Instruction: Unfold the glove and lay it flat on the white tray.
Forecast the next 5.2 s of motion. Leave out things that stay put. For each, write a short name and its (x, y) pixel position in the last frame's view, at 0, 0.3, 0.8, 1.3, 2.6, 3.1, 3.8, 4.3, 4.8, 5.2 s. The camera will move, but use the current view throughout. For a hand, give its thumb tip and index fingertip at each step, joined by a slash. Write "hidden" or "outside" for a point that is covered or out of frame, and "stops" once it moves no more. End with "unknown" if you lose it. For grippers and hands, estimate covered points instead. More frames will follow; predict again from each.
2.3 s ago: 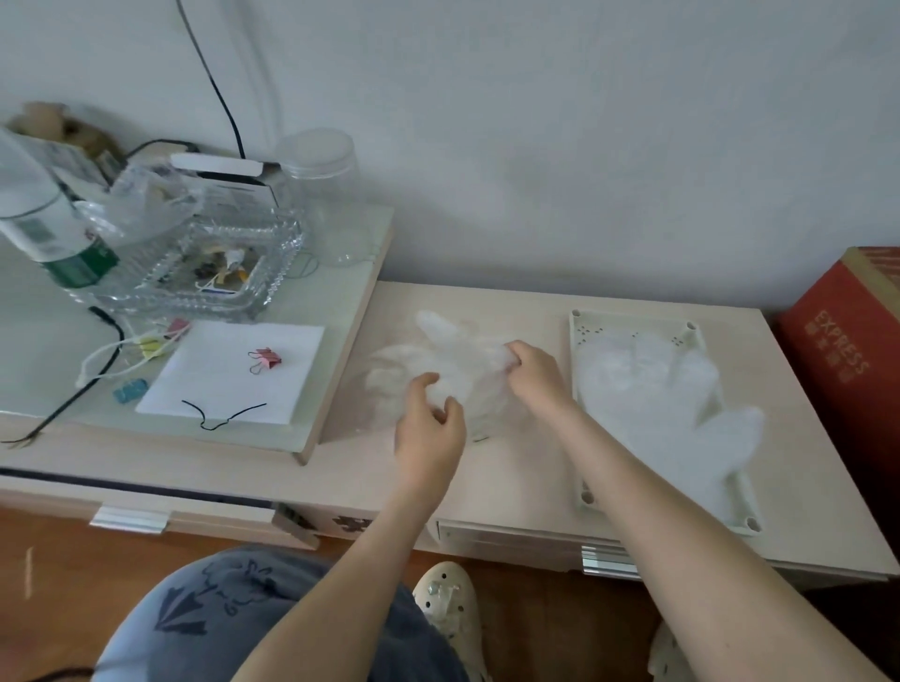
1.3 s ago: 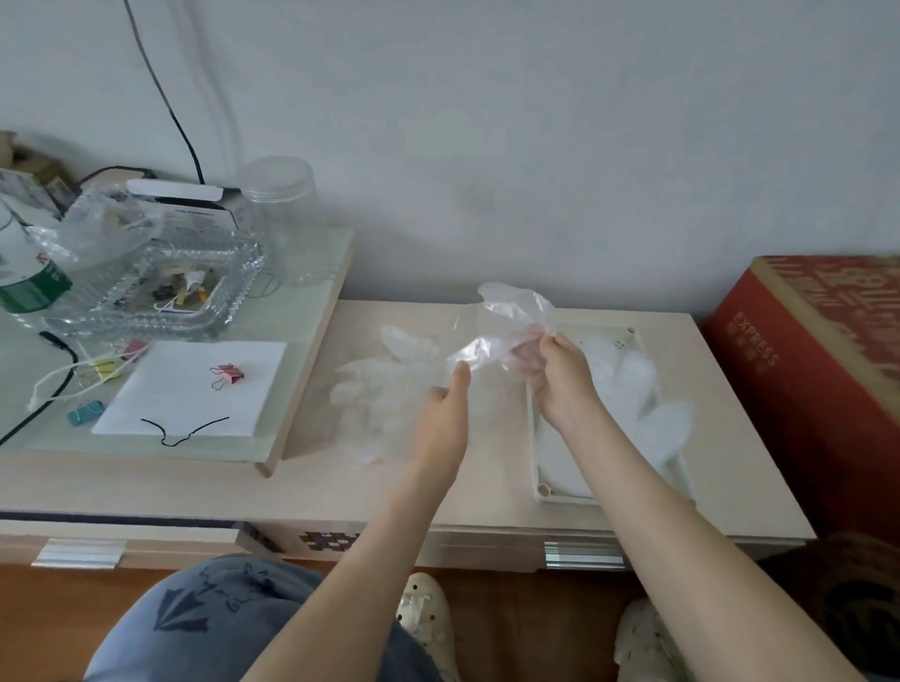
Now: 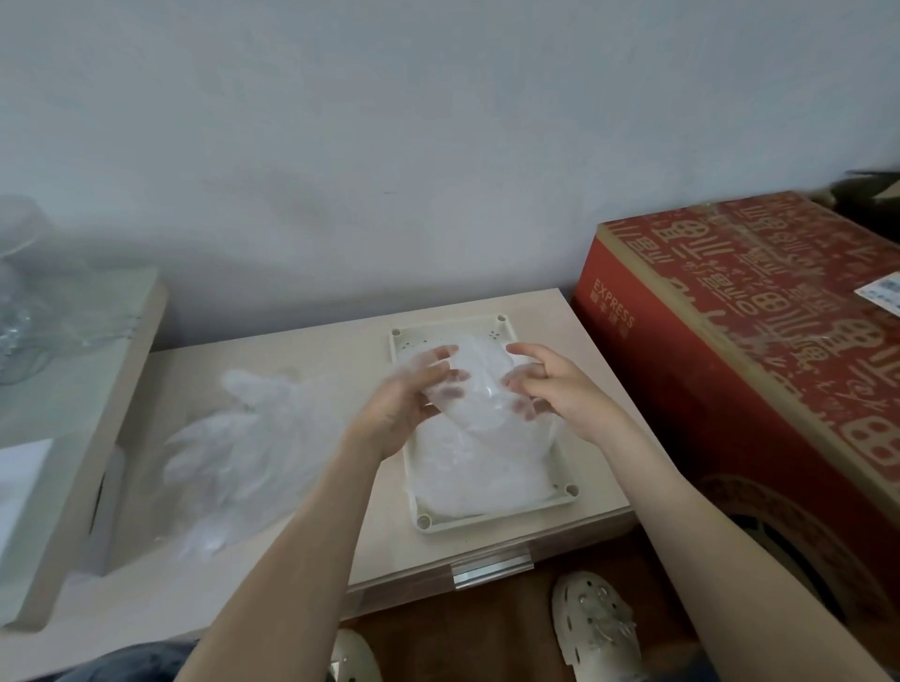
clear plastic disposable glove: (478, 401) (478, 402) (473, 419) (474, 426) (477, 424) (474, 429) (478, 424) stops
left hand: (453, 366)/(459, 351) (443, 341)/(451, 349) (433, 398)/(448, 359) (425, 420)/(447, 356) (432, 364)/(455, 344) (436, 366)/(469, 364) (430, 372)/(461, 373) (415, 382)/(447, 388) (418, 371)/(440, 368) (415, 372)/(436, 359)
right hand: (515, 386)/(506, 352) (521, 370)/(517, 350) (506, 349)/(495, 365) (511, 346)/(502, 324) (503, 370)/(495, 348) (477, 385)/(458, 332) (464, 383)/(450, 361) (458, 375)/(479, 376) (470, 347)/(468, 330) (468, 318)/(460, 321)

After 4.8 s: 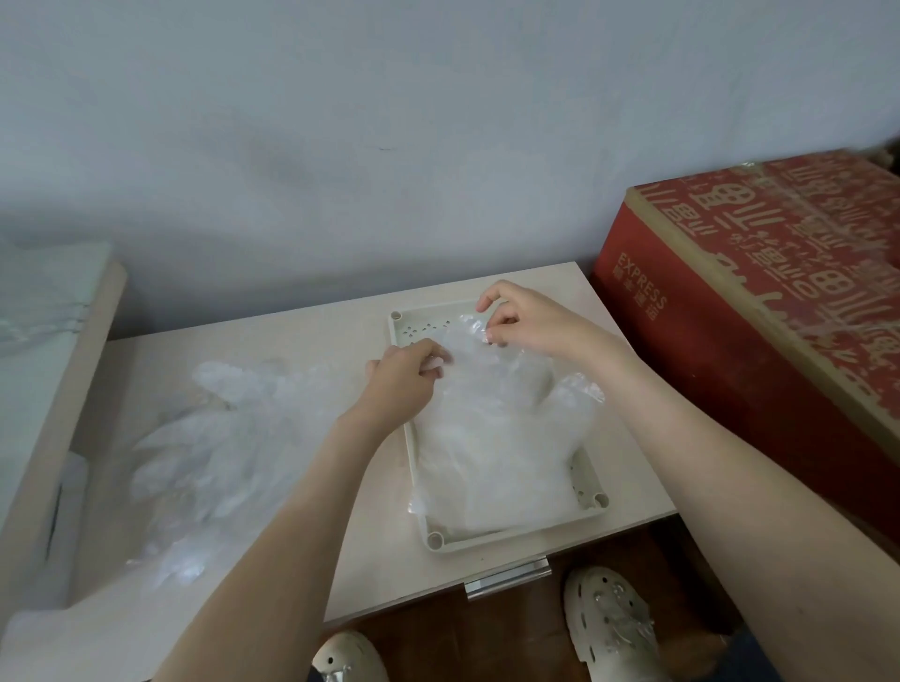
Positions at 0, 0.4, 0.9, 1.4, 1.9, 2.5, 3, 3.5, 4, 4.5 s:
left hand: (424, 363)/(449, 360) (420, 364)/(444, 348) (415, 364)/(440, 346) (464, 379)/(470, 331) (497, 449)/(490, 376) (511, 429)/(495, 369) (511, 441)/(491, 375) (510, 431)/(477, 367) (510, 428)/(477, 372) (539, 439)/(526, 381)
right hand: (483, 335)/(481, 316) (483, 303)/(473, 306) (481, 349)/(491, 352) (502, 348)/(502, 348) (508, 331)/(538, 343) (525, 344)/(525, 349) (514, 346)/(521, 320) (508, 388)/(492, 357) (575, 363)/(574, 365) (581, 419)/(572, 383)

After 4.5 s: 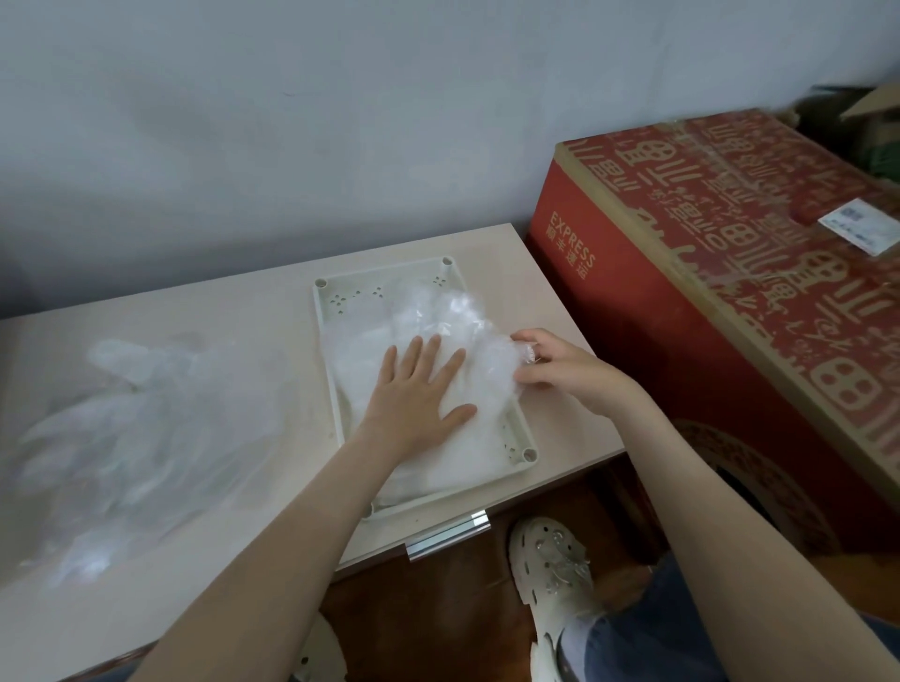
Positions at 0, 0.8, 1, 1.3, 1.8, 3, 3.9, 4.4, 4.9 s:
clear plastic disposable glove: (429, 391) (426, 390) (424, 392) (424, 393) (426, 391) (417, 389) (408, 397) stops
clear plastic disposable glove: (143, 447) (143, 447) (143, 447) (143, 447) (143, 447) (143, 447) (143, 447) (150, 441) (201, 394)
left hand: (472, 400)/(459, 344) (472, 396)/(454, 330) (475, 399)/(459, 331) (471, 405)/(464, 339) (461, 397)/(443, 335) (426, 374)/(399, 343) (286, 362)/(263, 334) (209, 447)/(203, 455) (260, 411)/(268, 408)
right hand: (513, 378)/(505, 344) (481, 330)/(489, 333) (508, 332)/(513, 340) (519, 358)/(523, 350) (514, 340)/(507, 341) (466, 318)/(480, 279) (417, 345)/(426, 301) (312, 428)/(293, 375) (310, 308)/(250, 386)

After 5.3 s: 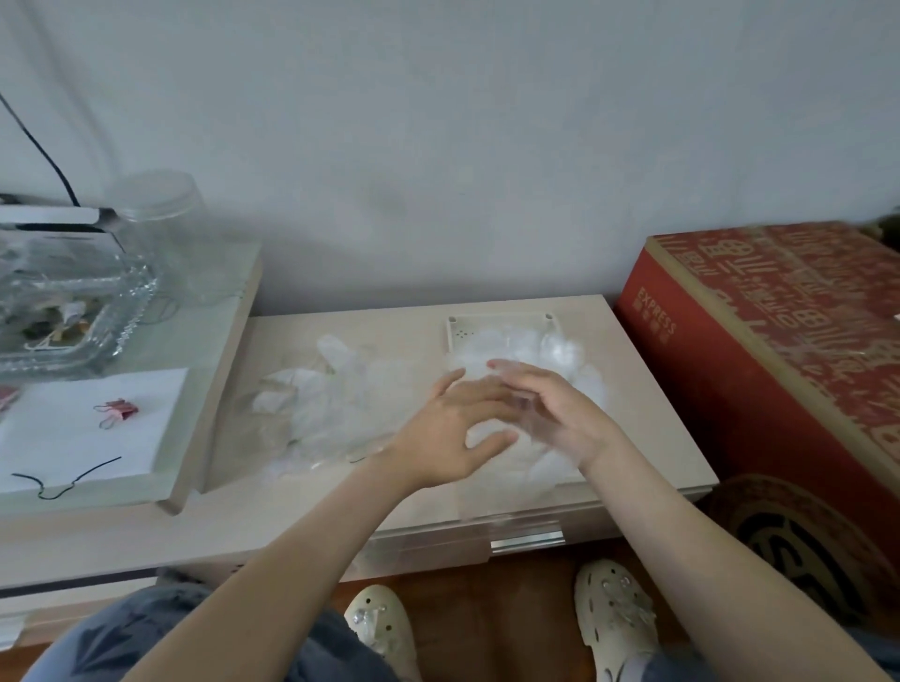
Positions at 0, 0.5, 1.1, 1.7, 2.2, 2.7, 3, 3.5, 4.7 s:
clear plastic disposable glove: (506, 429) (526, 391) (524, 396) (553, 392) (539, 415) (536, 403) (539, 397) stops
left hand: (513, 430)/(518, 415) (514, 358)/(518, 364) (514, 356)/(511, 338) (536, 357)/(548, 323) (530, 365)/(540, 320) (522, 371)/(532, 325) (514, 369)/(523, 319) (504, 367)/(466, 329) (521, 353)/(514, 331)
right hand: (496, 374)/(485, 365) (570, 336)/(553, 330) (543, 377)/(548, 346) (571, 317)/(556, 333) (550, 337)/(543, 346) (568, 363)/(584, 368) (568, 357)/(554, 359) (559, 335)/(557, 320) (539, 356)/(529, 355)

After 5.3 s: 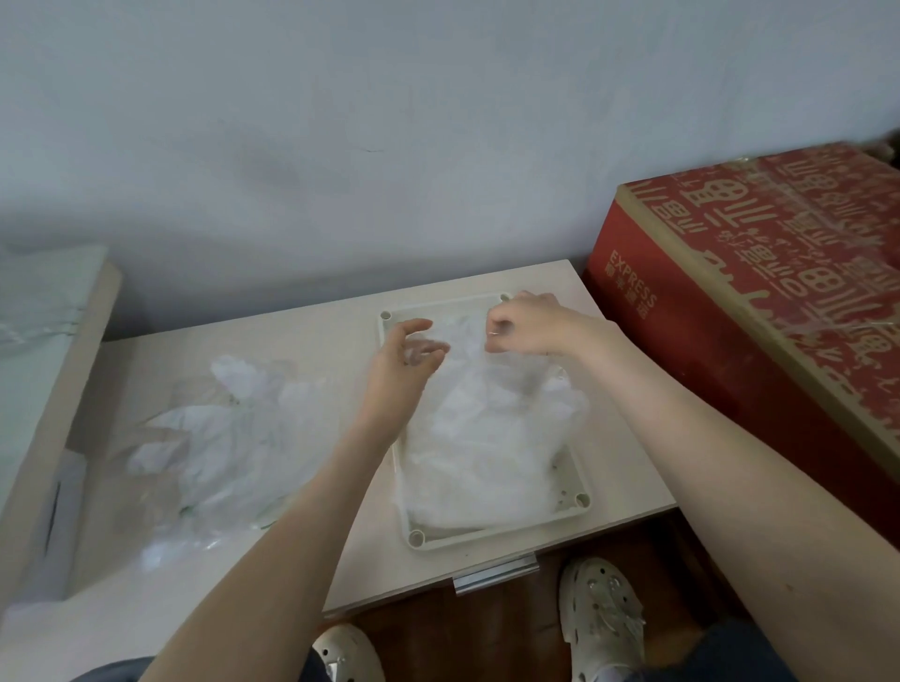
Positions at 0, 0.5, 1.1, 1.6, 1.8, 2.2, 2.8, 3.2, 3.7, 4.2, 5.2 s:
left hand: (438, 353)/(431, 323) (505, 420)/(487, 357) (508, 435)/(484, 376) (508, 443)/(489, 381) (509, 448)/(492, 382) (502, 441)/(476, 381) (526, 422)/(497, 380) (552, 401)/(535, 379) (521, 398)/(516, 364) (516, 401)/(524, 381) (548, 381)/(545, 378)
right hand: (486, 341)/(495, 339) (480, 323)/(481, 300) (547, 393)/(558, 356) (558, 388)/(586, 410) (573, 408)/(584, 421) (563, 399)/(570, 399) (540, 366)/(536, 375) (540, 365)/(533, 373) (550, 365)/(535, 363) (575, 376)/(562, 376) (570, 404)/(544, 393)

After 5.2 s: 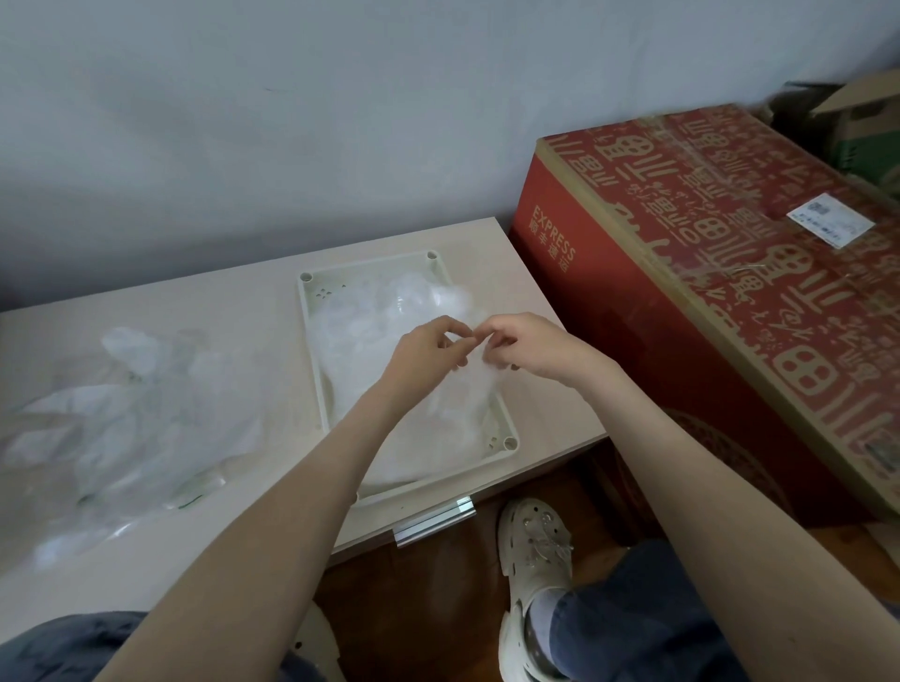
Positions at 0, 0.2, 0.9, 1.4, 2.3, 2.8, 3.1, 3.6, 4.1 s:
left hand: (474, 334)/(472, 332) (466, 347)/(467, 353) (444, 343)/(447, 355) (455, 322)/(457, 333) (433, 371)/(434, 325) (440, 403)/(434, 350) (437, 406)/(434, 352) (445, 400)/(425, 348) (381, 364)/(357, 328)
right hand: (496, 355)/(472, 347) (499, 349)/(481, 343) (463, 323)/(465, 329) (493, 328)/(490, 335) (466, 379)/(457, 389) (486, 350)/(509, 346) (472, 348)/(483, 341) (482, 345)/(477, 321) (389, 356)/(388, 325)

